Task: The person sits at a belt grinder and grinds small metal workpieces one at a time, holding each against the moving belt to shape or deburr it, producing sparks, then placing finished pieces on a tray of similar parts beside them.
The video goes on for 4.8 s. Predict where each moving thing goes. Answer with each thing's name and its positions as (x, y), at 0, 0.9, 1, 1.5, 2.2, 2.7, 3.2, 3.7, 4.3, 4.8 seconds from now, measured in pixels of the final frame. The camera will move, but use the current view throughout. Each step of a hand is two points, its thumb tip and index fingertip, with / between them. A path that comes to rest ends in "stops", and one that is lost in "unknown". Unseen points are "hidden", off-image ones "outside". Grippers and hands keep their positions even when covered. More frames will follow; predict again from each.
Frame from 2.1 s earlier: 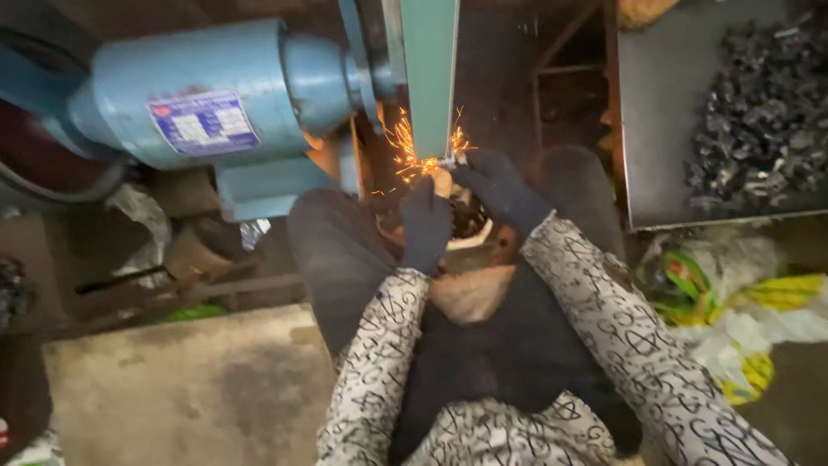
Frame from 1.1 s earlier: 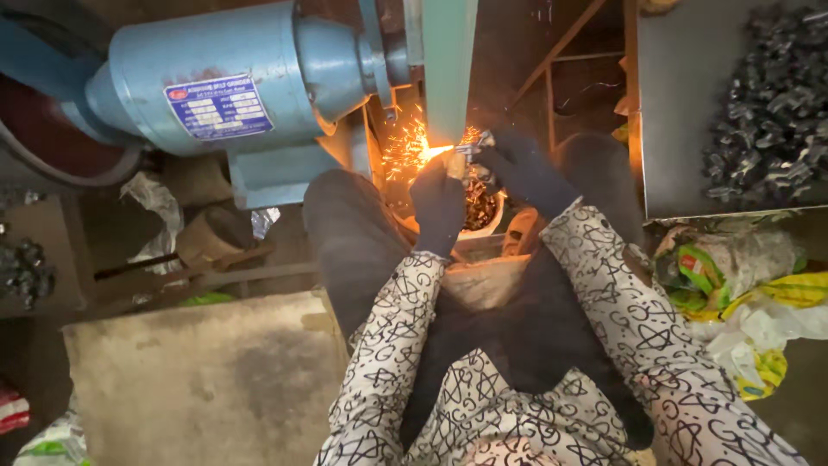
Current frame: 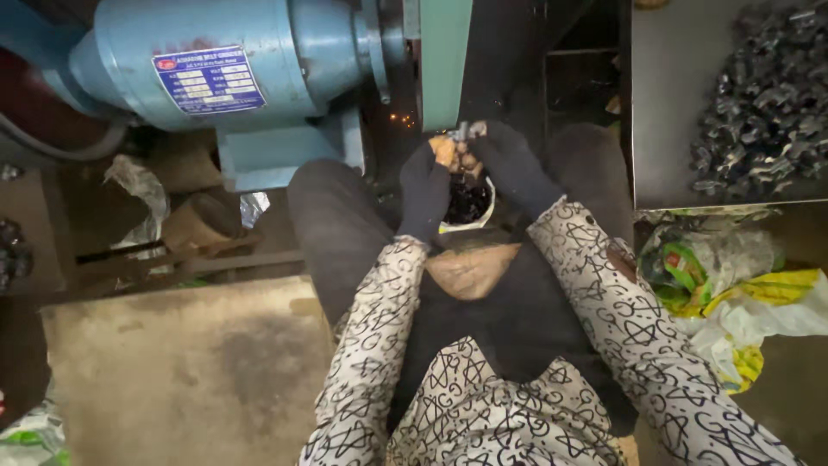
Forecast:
small metal workpiece: hidden hidden hidden (452, 175) (447, 144) (456, 135) (451, 151) (447, 134) (464, 146) (449, 147)
left hand: (445, 151)/(445, 143) (482, 201)/(474, 192) (479, 182)/(481, 180) (433, 160)/(442, 151) (437, 156)/(441, 150) (449, 158)/(442, 159) (441, 161)/(449, 152) (434, 150)/(439, 148) (448, 154)/(449, 147) (435, 152)/(430, 145)
right hand: (473, 136)/(465, 138) (699, 76)/(697, 69) (607, 119)/(601, 111) (445, 186)/(439, 189) (451, 162)/(447, 162) (462, 151)/(453, 148) (458, 162)/(454, 163) (457, 142)/(451, 142) (476, 155)/(468, 142) (453, 149)/(445, 148)

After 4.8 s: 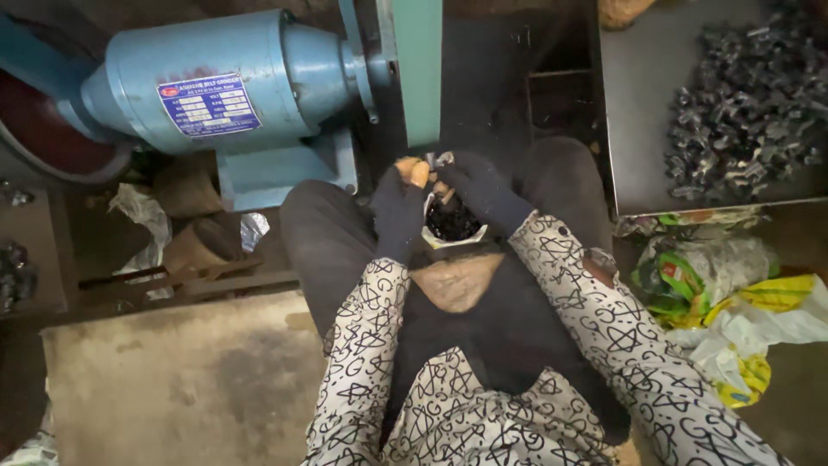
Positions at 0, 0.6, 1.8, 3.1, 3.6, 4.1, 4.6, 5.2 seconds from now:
small metal workpiece: (436, 162) (442, 157) (676, 73) stops
small metal workpiece: hidden hidden (432, 192) (440, 153) (439, 167) (445, 154) (449, 173) (437, 156)
left hand: (423, 168)/(419, 162) (431, 181)/(435, 178) (427, 180)/(433, 170) (435, 169)/(439, 172) (430, 172)/(436, 162) (428, 168)/(426, 167) (433, 174)/(433, 164) (423, 172)/(422, 170)
right hand: (439, 164)/(433, 163) (463, 162)/(460, 154) (459, 177)/(459, 173) (447, 163)/(440, 166) (446, 179)/(440, 180) (449, 160)/(448, 164) (460, 186)/(449, 169) (446, 160)/(443, 165)

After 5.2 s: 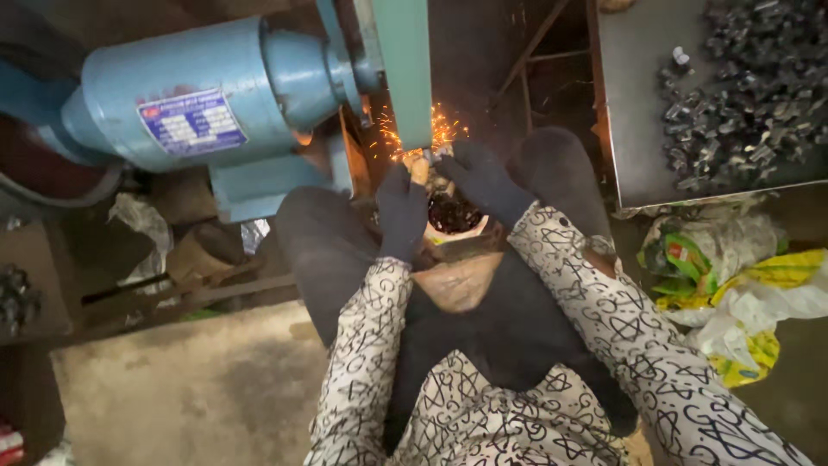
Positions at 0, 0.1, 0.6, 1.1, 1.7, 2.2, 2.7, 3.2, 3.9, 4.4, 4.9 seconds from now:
small metal workpiece: hidden hidden hidden (438, 193) (425, 156) (436, 156) (439, 170) (428, 153) (445, 180) (435, 155) hidden
left hand: (420, 171)/(419, 169) (421, 169)/(418, 157) (464, 224)/(457, 218) (415, 164)/(426, 162) (417, 168)/(419, 158) (428, 169)/(429, 161) (426, 172)/(428, 159) (420, 162)/(427, 163) (428, 180)/(425, 163) (423, 168)/(421, 166) (460, 222)/(456, 213)
right hand: (442, 159)/(440, 163) (446, 155)/(441, 159) (676, 34)/(689, 31) (451, 178)/(454, 179) (429, 170)/(429, 174) (443, 169)/(436, 165) (447, 177)/(442, 172) (442, 157)/(444, 159) (446, 195)/(438, 187) (442, 165)/(434, 161) (597, 84)/(621, 70)

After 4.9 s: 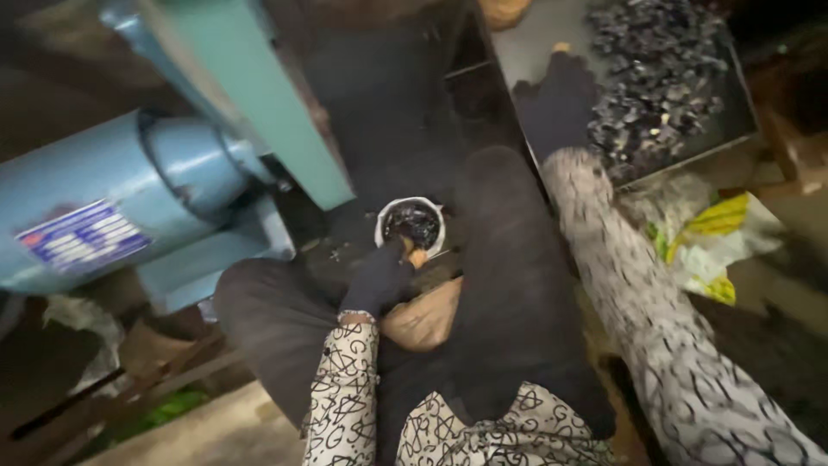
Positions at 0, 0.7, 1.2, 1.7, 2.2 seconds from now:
small metal workpiece: hidden hidden (359, 201) (370, 195) (375, 209)
left hand: (410, 255)/(405, 245) (368, 235)/(358, 228) (351, 215)/(349, 205) (362, 213)/(366, 210) (362, 216)/(364, 202)
right hand: (506, 99)/(524, 82) (376, 250)/(376, 245) (363, 213)/(362, 220) (373, 207)/(364, 206) (381, 212)/(377, 213)

